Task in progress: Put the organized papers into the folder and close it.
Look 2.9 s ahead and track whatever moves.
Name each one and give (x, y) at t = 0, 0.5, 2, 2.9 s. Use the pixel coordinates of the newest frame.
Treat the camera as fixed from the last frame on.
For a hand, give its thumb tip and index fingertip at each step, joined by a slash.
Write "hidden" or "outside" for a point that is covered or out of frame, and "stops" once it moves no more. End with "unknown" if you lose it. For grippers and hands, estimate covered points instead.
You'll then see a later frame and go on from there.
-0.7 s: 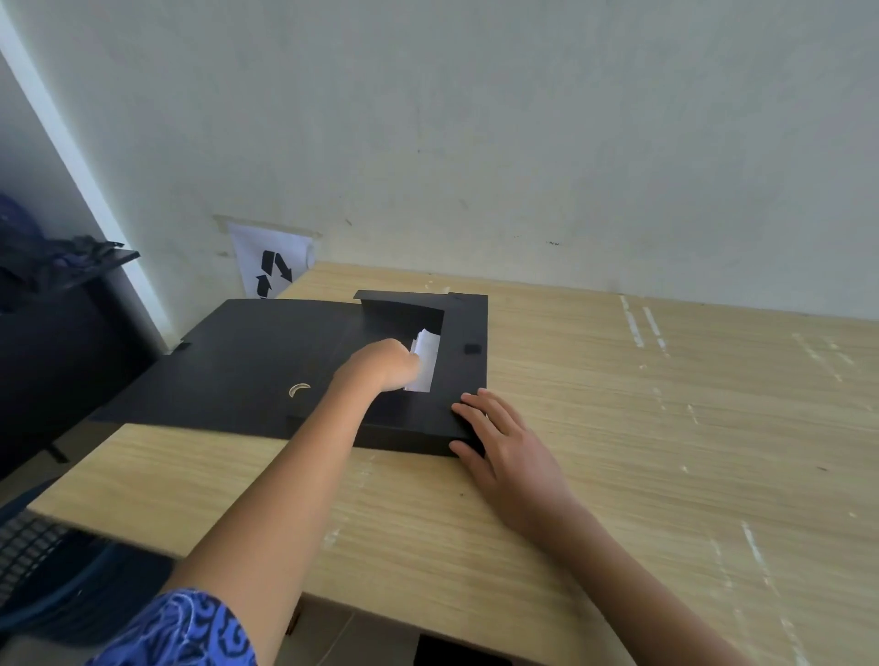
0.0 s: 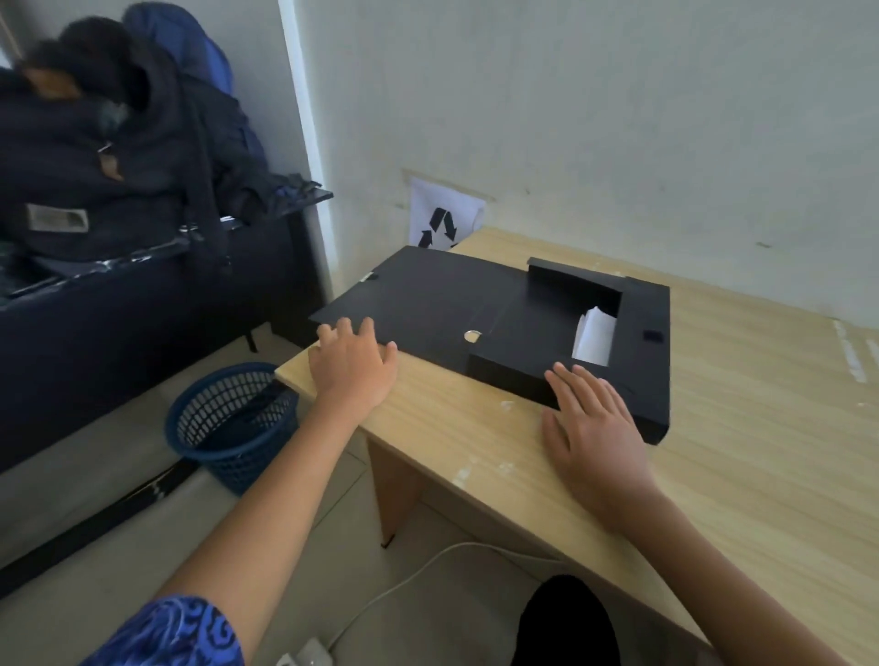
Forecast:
black box folder: (574, 346) (569, 347) (576, 352) (750, 385)
left hand: (390, 343)/(365, 325) (356, 288)/(304, 262) (561, 372)/(561, 328) (748, 443)/(745, 376)
right hand: (546, 405)/(552, 364) (541, 406)/(546, 365) (672, 346)/(674, 366) (833, 512)/(864, 458)

